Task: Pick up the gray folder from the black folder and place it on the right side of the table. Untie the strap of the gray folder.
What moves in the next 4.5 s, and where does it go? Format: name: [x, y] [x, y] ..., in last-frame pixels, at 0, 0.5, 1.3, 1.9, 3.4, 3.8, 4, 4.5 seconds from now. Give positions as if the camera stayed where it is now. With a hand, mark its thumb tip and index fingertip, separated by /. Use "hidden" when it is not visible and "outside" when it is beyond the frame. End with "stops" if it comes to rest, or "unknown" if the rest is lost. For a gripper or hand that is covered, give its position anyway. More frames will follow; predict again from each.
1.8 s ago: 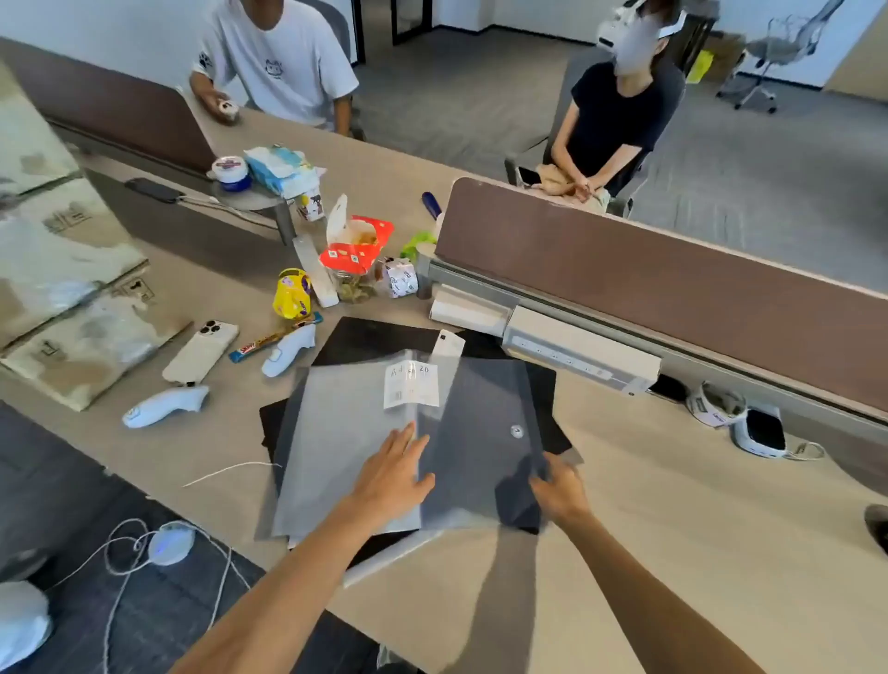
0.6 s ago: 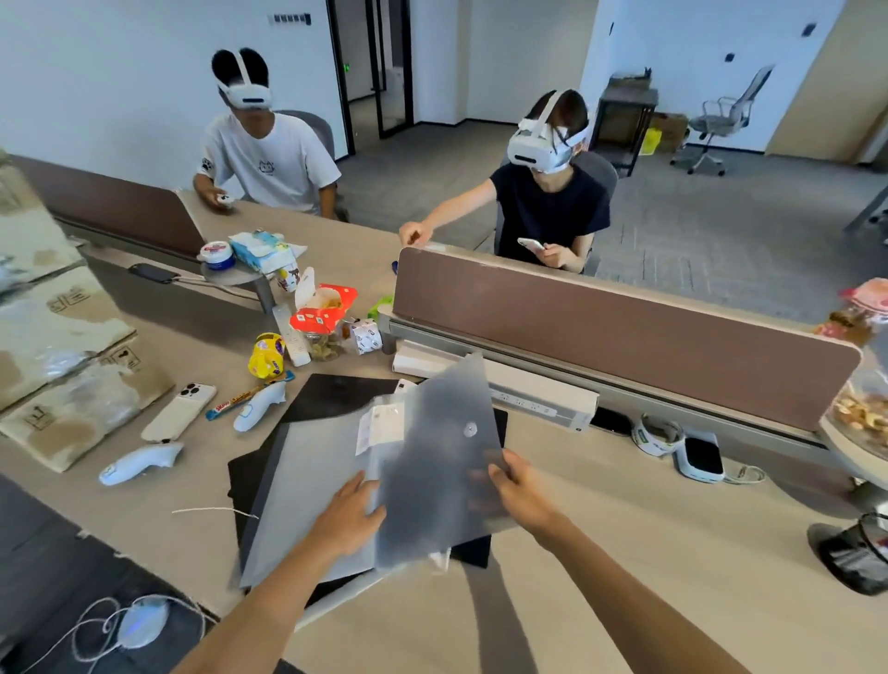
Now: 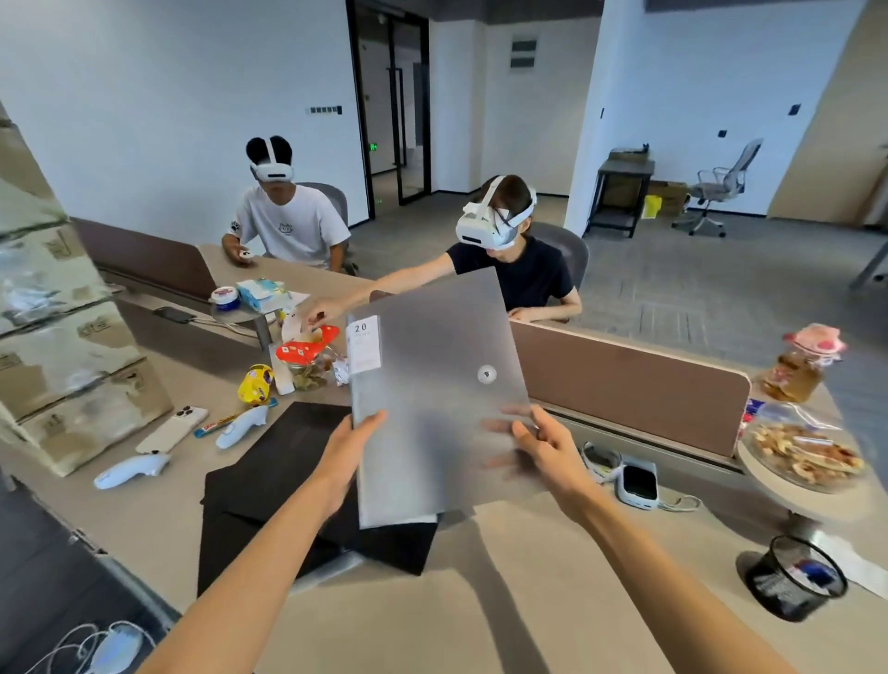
translucent gray folder with strap: [441, 400] [520, 476] [514, 619] [520, 612] stops
left hand: [386, 415]/[383, 413] [468, 464]/[473, 457] [469, 576]/[481, 547] outside/[559, 626] [525, 645]/[550, 627] [540, 645]/[554, 615] [540, 646]/[557, 614] [540, 658]/[566, 615]
right hand: [515, 422]/[503, 414] [592, 499]/[601, 484] outside/[643, 658] outside [552, 611]/[547, 604] [560, 611]/[567, 599] [585, 618]/[594, 610] [602, 667]/[595, 670]

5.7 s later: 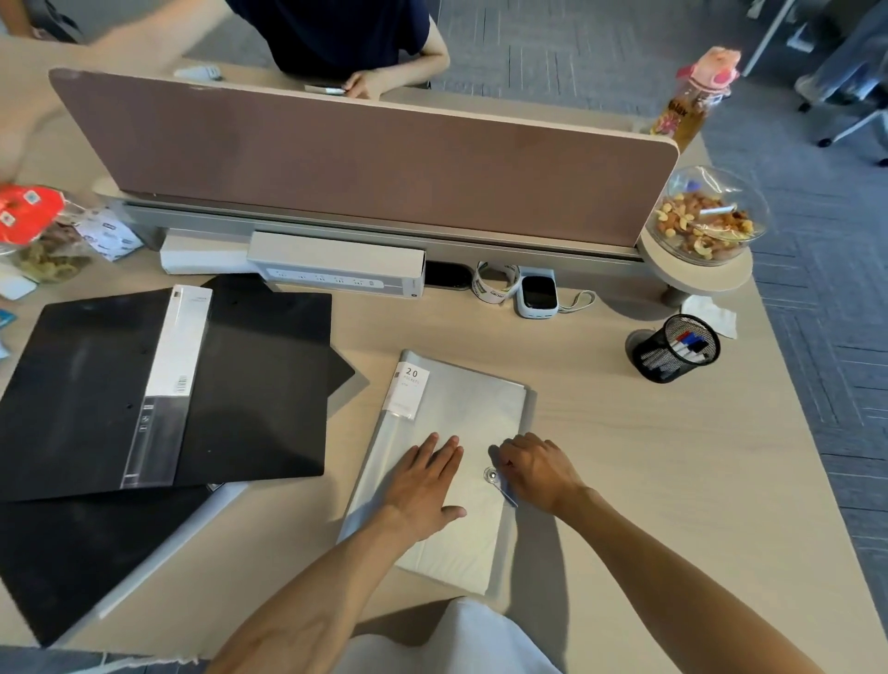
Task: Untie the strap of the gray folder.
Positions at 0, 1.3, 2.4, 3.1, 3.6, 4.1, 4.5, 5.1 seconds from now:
left hand: [463, 504]/[458, 443] [466, 503]/[459, 442] [446, 478]/[452, 431] [444, 484]/[449, 432] [450, 489]/[450, 433] [450, 489]/[451, 433] [450, 491]/[451, 433] [424, 494]/[429, 448]
right hand: [505, 465]/[506, 467] [491, 487]/[498, 490] [482, 466]/[489, 469] [510, 480]/[515, 485] [497, 485]/[501, 493] [502, 497]/[508, 507] [496, 491]/[505, 498] [504, 486]/[506, 494]

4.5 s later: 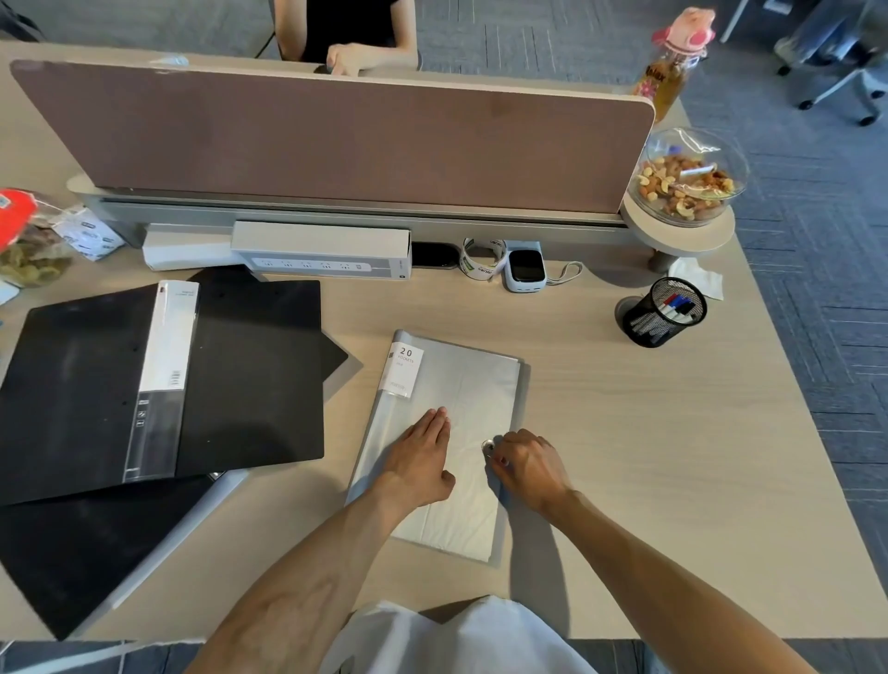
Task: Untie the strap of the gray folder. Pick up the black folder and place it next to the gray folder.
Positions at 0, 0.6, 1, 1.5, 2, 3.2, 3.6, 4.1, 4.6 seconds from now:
translucent gray folder with strap: [437, 441] [437, 441] [441, 441] [515, 452] [543, 444] stops
black folder with white spine label: [162, 382] [162, 382] [162, 382] [162, 382] [162, 382] [100, 395] [64, 402] outside [103, 468]
left hand: [450, 464]/[447, 409] [424, 468]/[426, 424] [404, 455]/[381, 420] [460, 470]/[458, 433] [474, 471]/[461, 442] [142, 429]/[138, 399] [145, 443]/[144, 411] outside [132, 431]/[135, 403]
right hand: [495, 461]/[504, 467] [503, 455]/[505, 463] [519, 455]/[517, 439] [561, 461]/[579, 451] [564, 453]/[564, 438] [279, 406]/[308, 404] [246, 396]/[255, 384] [200, 367]/[194, 344] [291, 415]/[327, 370]

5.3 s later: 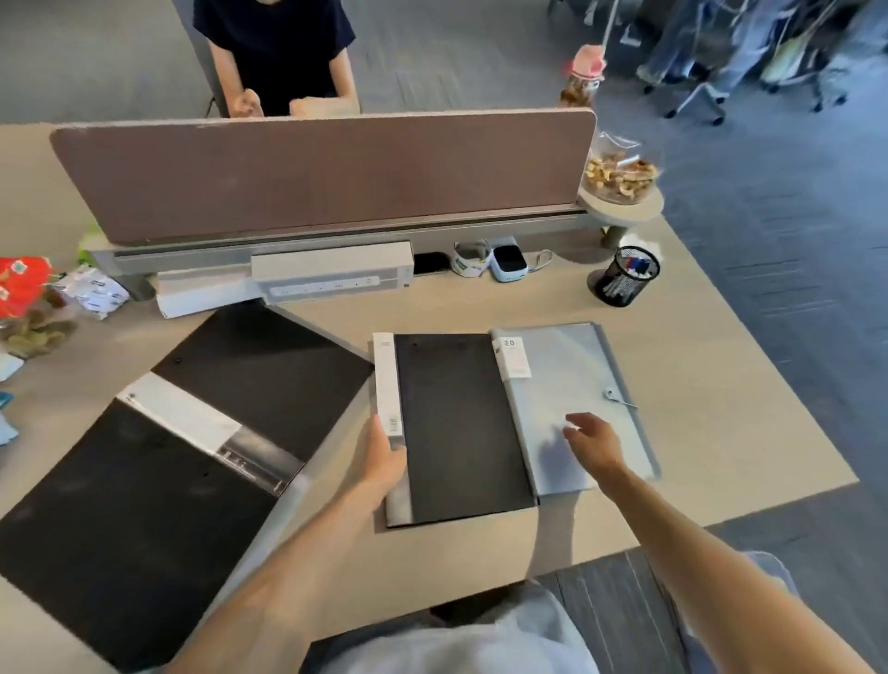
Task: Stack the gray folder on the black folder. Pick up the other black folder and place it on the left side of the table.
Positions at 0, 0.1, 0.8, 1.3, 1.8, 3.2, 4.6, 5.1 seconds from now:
translucent gray folder with strap: [572, 406] [572, 406] [580, 382] [580, 385] [573, 391] [544, 382] stops
black folder with white spine label: [448, 427] [458, 422] [490, 393] stops
black folder with white spine label: [208, 438] [208, 438] [208, 438] [208, 438] [208, 438] [225, 435] [192, 453] [172, 354]
left hand: [404, 451]/[384, 420] [414, 447]/[394, 418] [543, 417]/[493, 399] [534, 423]/[519, 426] [507, 402]/[490, 390] [272, 489]/[234, 459] [179, 539]/[177, 474] [96, 430]/[34, 434]
right hand: [567, 433]/[567, 422] [592, 424]/[592, 412] [627, 418]/[618, 392] [602, 385]/[594, 368] [603, 387]/[599, 375] [322, 445]/[322, 436] [347, 380]/[331, 370] [304, 362]/[283, 356]

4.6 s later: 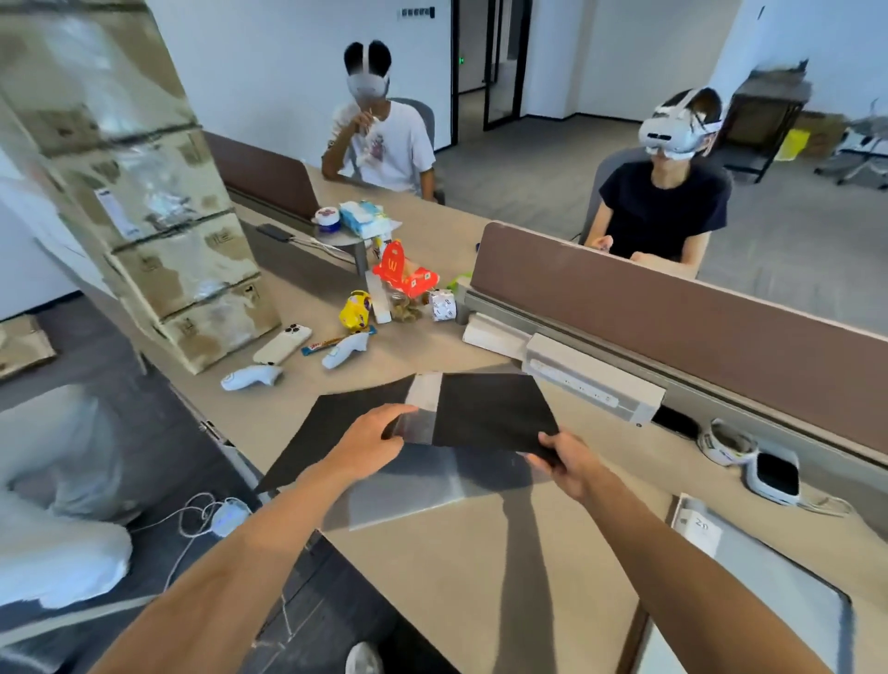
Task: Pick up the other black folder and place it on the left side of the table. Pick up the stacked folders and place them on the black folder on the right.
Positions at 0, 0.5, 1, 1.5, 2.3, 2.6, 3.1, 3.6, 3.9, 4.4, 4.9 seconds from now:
translucent gray folder with strap: [756, 605] [756, 605] [756, 605] [756, 605] [772, 652] [796, 665] [653, 563] [545, 505] [558, 514] [719, 641] [756, 665]
black folder with white spine label: [659, 570] [659, 570] [659, 570] [659, 570] [651, 587] [662, 594] [671, 471] [583, 439] [599, 445] [747, 540] [774, 551]
black folder with white spine label: [423, 414] [458, 351] [499, 437] [548, 520] [536, 509] [536, 509] [536, 509] [536, 509] [480, 524] [607, 616] [644, 637]
left hand: [394, 441]/[419, 408] [415, 355]/[393, 342] [457, 418]/[451, 407] [499, 482]/[513, 458] [686, 606]/[683, 579] [719, 603]/[696, 584] [614, 524]/[604, 507] [516, 465]/[510, 466] [523, 480]/[529, 473] [650, 572]/[641, 567] [680, 585]/[676, 582]
right hand: [540, 441]/[534, 427] [523, 403]/[514, 391] [553, 454]/[564, 454] [596, 538]/[612, 545] outside outside [709, 592]/[712, 604] [609, 537]/[626, 544] [612, 557]/[617, 562] outside outside

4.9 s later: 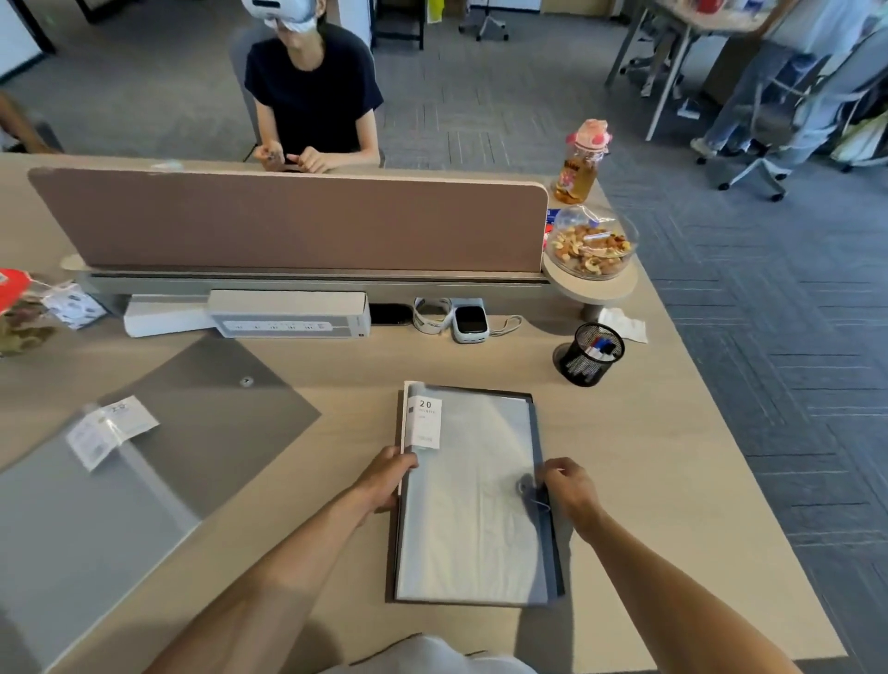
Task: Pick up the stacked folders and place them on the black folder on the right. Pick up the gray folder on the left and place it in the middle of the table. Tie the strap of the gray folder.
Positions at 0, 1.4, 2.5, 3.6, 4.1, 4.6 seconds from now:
translucent gray folder with strap: [475, 492] [442, 481] stops
black folder with white spine label: [472, 391] [377, 446] stops
black folder with white spine label: [395, 535] [357, 456] stops
translucent gray folder with strap: [142, 475] [151, 491] [119, 491] outside [127, 491] [152, 517]
left hand: [416, 466]/[414, 464] [160, 524]/[123, 484] [36, 561]/[70, 511] outside [42, 521]/[49, 498] [92, 541]/[97, 496]
right hand: [540, 476]/[539, 473] [212, 485]/[218, 473] [238, 460]/[234, 449] [89, 386]/[89, 365] [202, 471]/[191, 470] [247, 490]/[256, 482]

